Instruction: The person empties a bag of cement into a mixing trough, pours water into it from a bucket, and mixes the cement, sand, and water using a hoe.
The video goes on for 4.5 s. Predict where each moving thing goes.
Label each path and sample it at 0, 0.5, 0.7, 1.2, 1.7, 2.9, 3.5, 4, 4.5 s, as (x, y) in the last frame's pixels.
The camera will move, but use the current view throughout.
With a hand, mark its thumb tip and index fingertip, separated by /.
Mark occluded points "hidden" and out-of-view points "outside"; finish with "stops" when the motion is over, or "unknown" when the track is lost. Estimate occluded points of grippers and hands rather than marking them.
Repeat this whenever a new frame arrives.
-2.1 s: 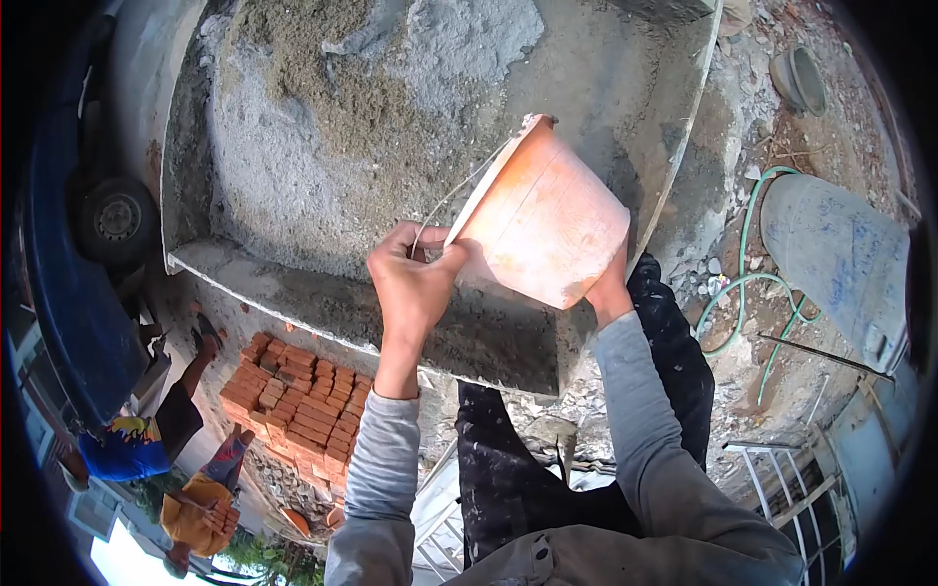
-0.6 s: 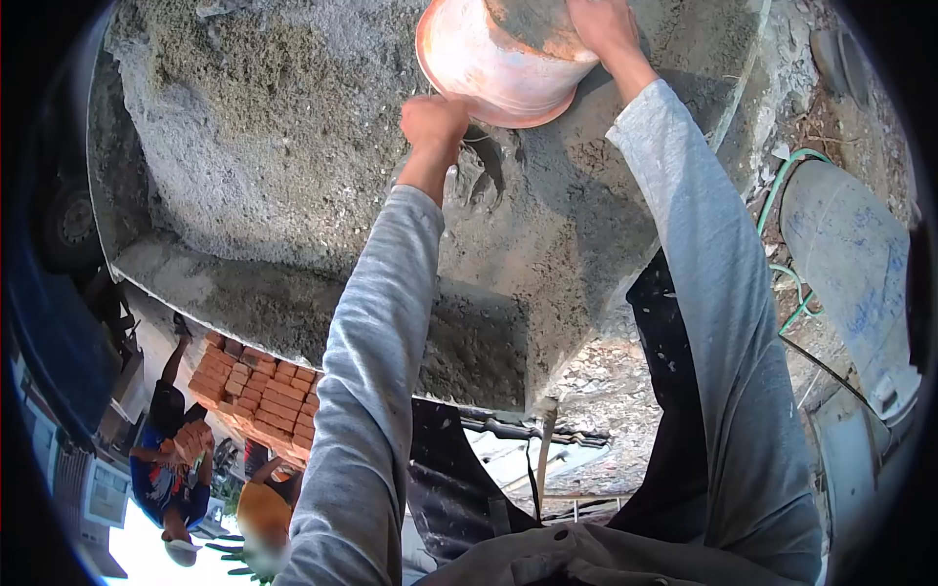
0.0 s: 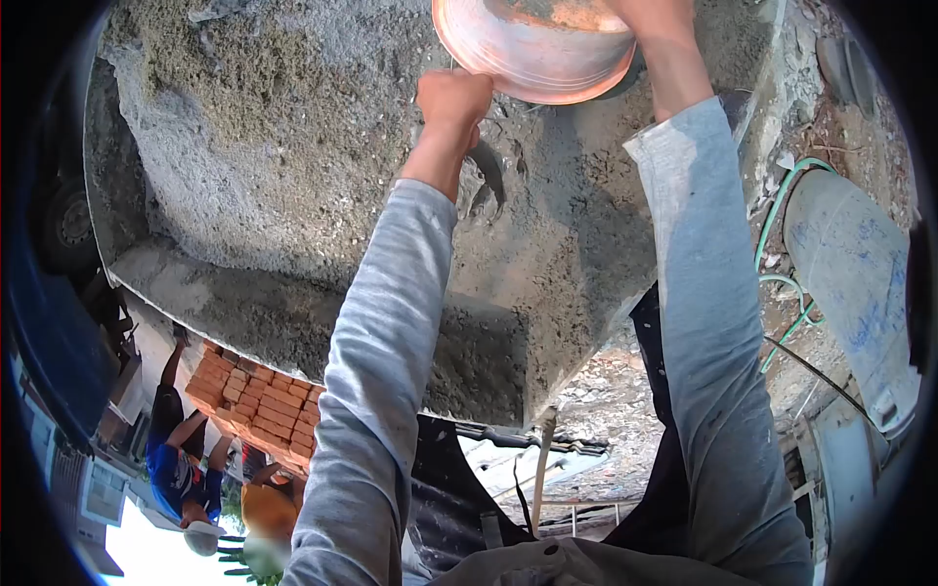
orange plastic bucket with wire handle: (535, 37) (539, 53) (633, 210) (475, 458) (428, 453) (823, 244) (215, 323) (353, 301) (153, 352)
left hand: (486, 77)/(473, 87) (448, 141)/(437, 139) (465, 468)/(430, 461) outside (391, 549)/(377, 543) (341, 493)/(325, 482) (385, 503)/(381, 497) (369, 505)/(367, 498) (384, 511)/(386, 506)
right hand: outside (685, 20)/(678, 22) (704, 184)/(646, 145) (570, 407)/(517, 374) (558, 448)/(524, 405) (692, 329)/(749, 351) (210, 318)/(202, 317) (403, 327)/(379, 312) (213, 356)/(195, 355)

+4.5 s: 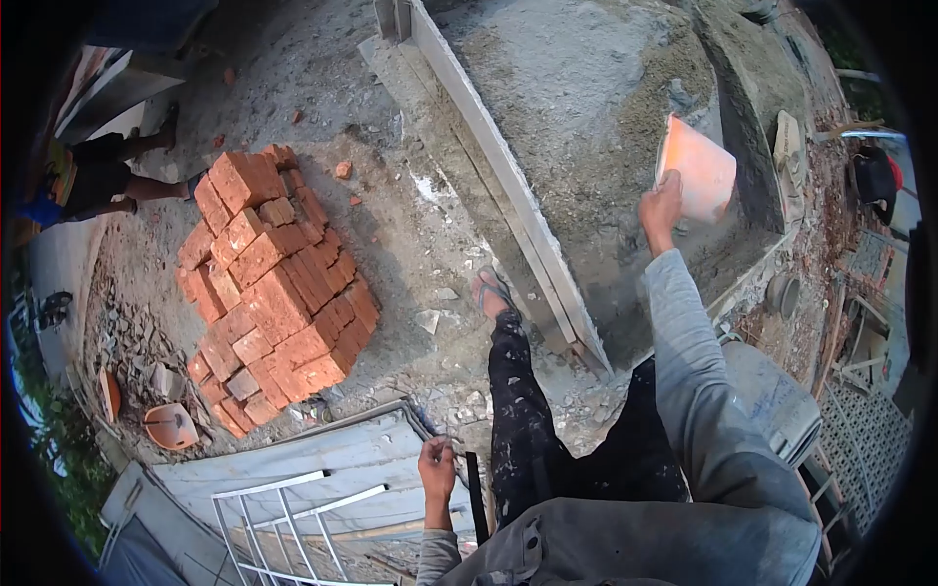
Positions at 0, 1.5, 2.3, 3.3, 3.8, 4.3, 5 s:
orange plastic bucket with wire handle: (695, 171) (789, 414) (817, 465) (781, 431) (786, 429) (786, 437) (829, 435)
left hand: (448, 444)/(445, 441) (769, 343)/(764, 335) (775, 366)/(769, 364) (828, 342)/(821, 331) (833, 358)/(825, 346) (817, 366)/(814, 357) (853, 394)/(848, 390)
right hand: (658, 192)/(663, 183) (770, 444)/(773, 437) (810, 476)/(810, 478) (779, 440)/(770, 446) (781, 441)/(780, 439) (783, 446)/(781, 444) (817, 457)/(816, 457)

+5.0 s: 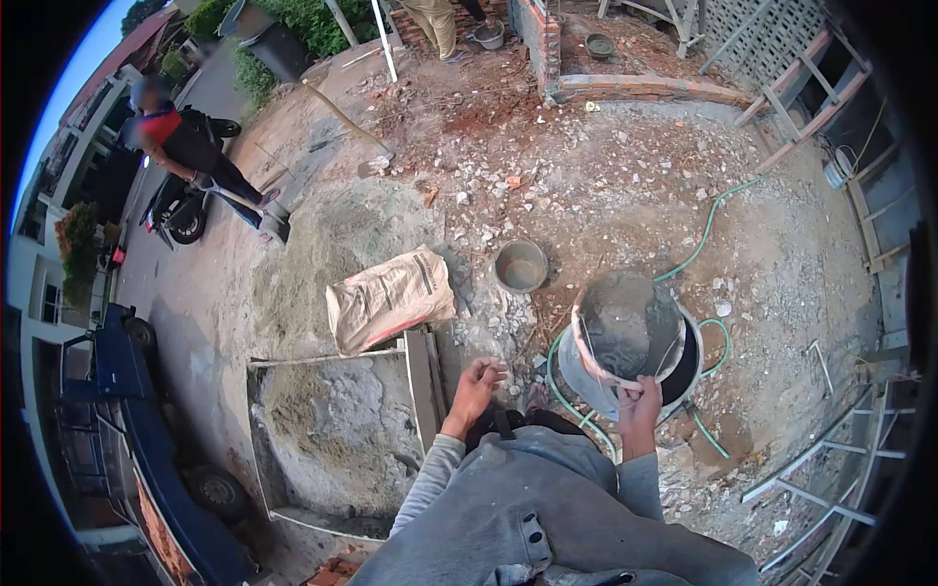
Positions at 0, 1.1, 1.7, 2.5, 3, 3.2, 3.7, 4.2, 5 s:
orange plastic bucket with wire handle: (629, 331) (335, 438) (360, 431) (369, 435) (350, 443) (331, 442) (326, 460) (365, 459) (326, 413)
left hand: (493, 366)/(498, 362) (354, 471)/(346, 468) (380, 453)/(375, 450) (549, 511)/(553, 508) (550, 514)/(555, 512) (557, 513)/(561, 509) (558, 513)/(562, 512) (548, 507)/(554, 503) (530, 525)/(534, 522)
right hand: (645, 378)/(648, 376) (374, 427)/(376, 425) (379, 419)/(383, 425) (385, 428)/(389, 431) (359, 443)/(355, 427) (353, 448)/(340, 428) (339, 453)/(324, 442) (369, 449)/(370, 444) (341, 400)/(320, 400)

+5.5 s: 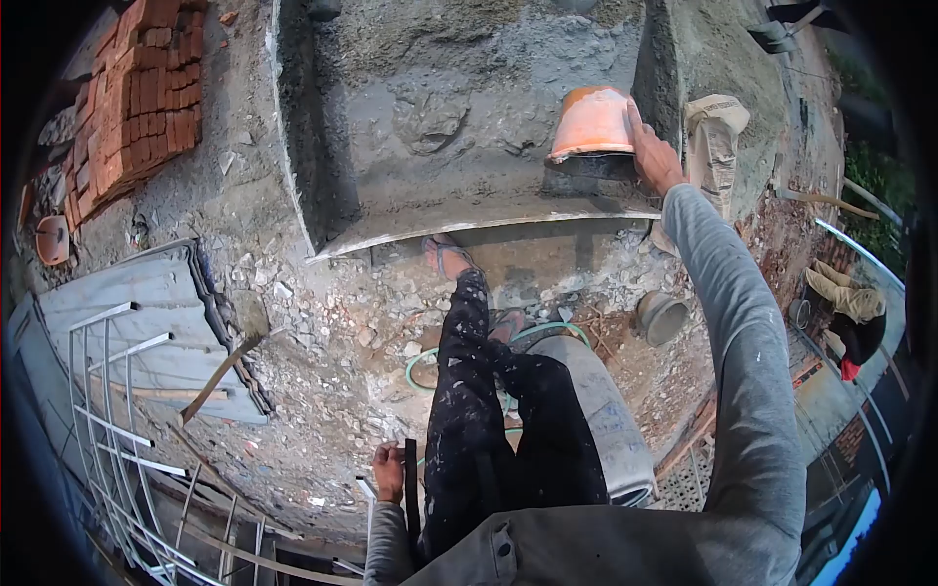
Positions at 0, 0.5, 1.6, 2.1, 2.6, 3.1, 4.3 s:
orange plastic bucket with wire handle: (594, 132) (598, 130) (593, 161) (610, 79) (579, 162) (608, 61) (710, 274)
left hand: (394, 447)/(397, 445) (413, 455)/(415, 452) (419, 472)/(422, 465) (413, 460)/(418, 457) (403, 459)/(406, 455) (404, 455)/(408, 449) (363, 422)/(356, 406)
right hand: (643, 145)/(634, 103) (624, 158)/(612, 122) (616, 181)/(604, 148) (668, 124)/(674, 78) (606, 185)/(600, 151) (671, 102)/(687, 61) (701, 338)/(689, 325)

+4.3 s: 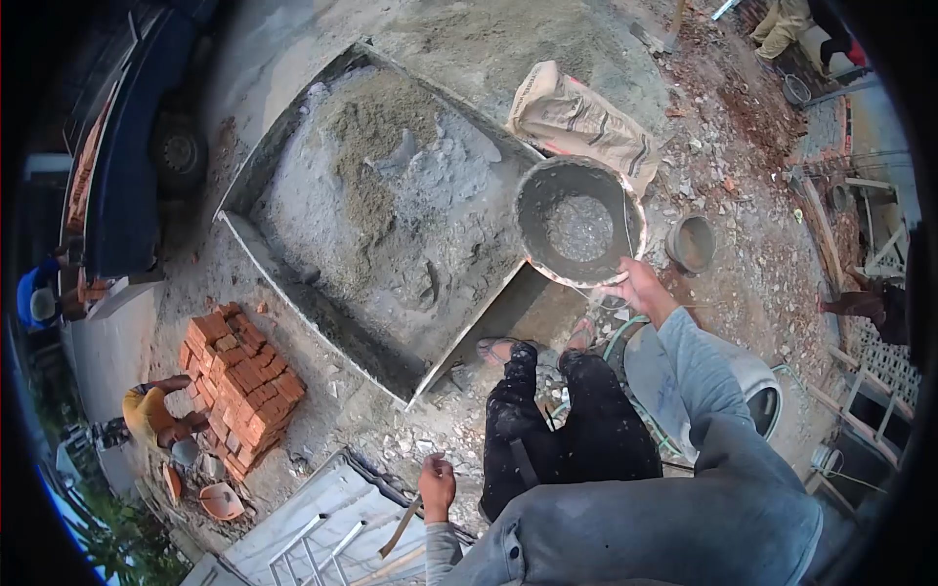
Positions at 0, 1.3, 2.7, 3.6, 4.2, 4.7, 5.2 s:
orange plastic bucket with wire handle: (579, 221) (740, 425) (796, 379) (488, 170) (538, 225) (605, 302) (634, 294)
left hand: (445, 464)/(440, 459) (874, 443)/(879, 419) (454, 471)/(454, 467) (525, 572)/(527, 567) (491, 560)/(489, 554) (464, 548)/(465, 545) (487, 553)/(490, 551)
right hand: (620, 261)/(609, 261) (733, 443)/(753, 444) (781, 425)/(777, 420) (512, 225)/(536, 186) (575, 250)/(564, 252) (616, 328)/(613, 330) (637, 318)/(632, 315)

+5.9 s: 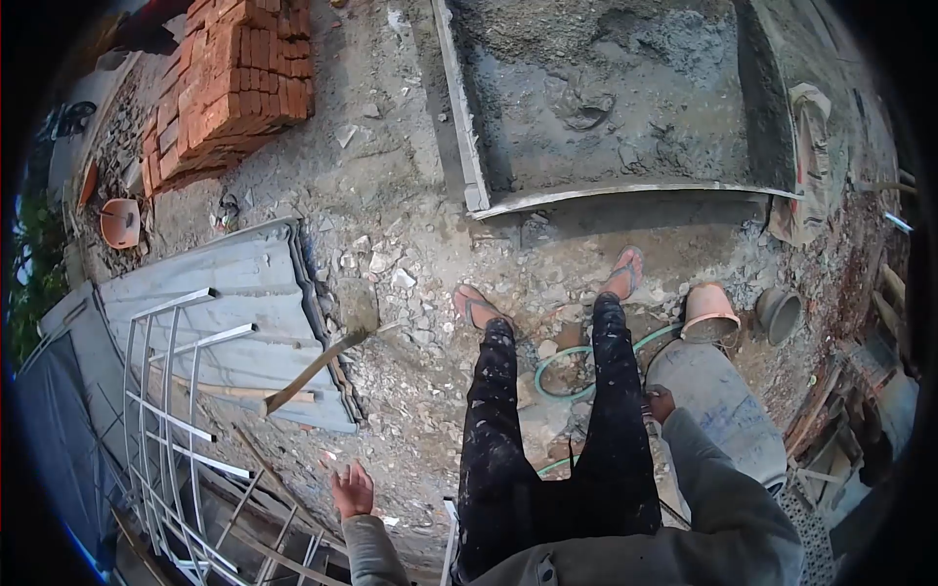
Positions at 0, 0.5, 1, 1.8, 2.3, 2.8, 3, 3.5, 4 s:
hoe with wooden handle: (317, 366) (319, 357) (329, 390) (691, 123) (607, 37) (569, 119) (628, 40) (575, 40) (637, 83)
left hand: (329, 471)/(347, 463) (276, 386)/(292, 370) (334, 448)/(334, 449) (679, 329)/(660, 327) (598, 77)/(584, 85) (499, 245)/(488, 250) (557, 139)/(547, 144) (544, 103)/(532, 113) (540, 193)/(528, 196)
right hand: (646, 393)/(642, 389) (641, 391)/(640, 386) (533, 344)/(537, 335) (732, 47)/(736, 55) outside (555, 68)/(568, 71) outside outside/(584, 9) (618, 17)/(626, 22)

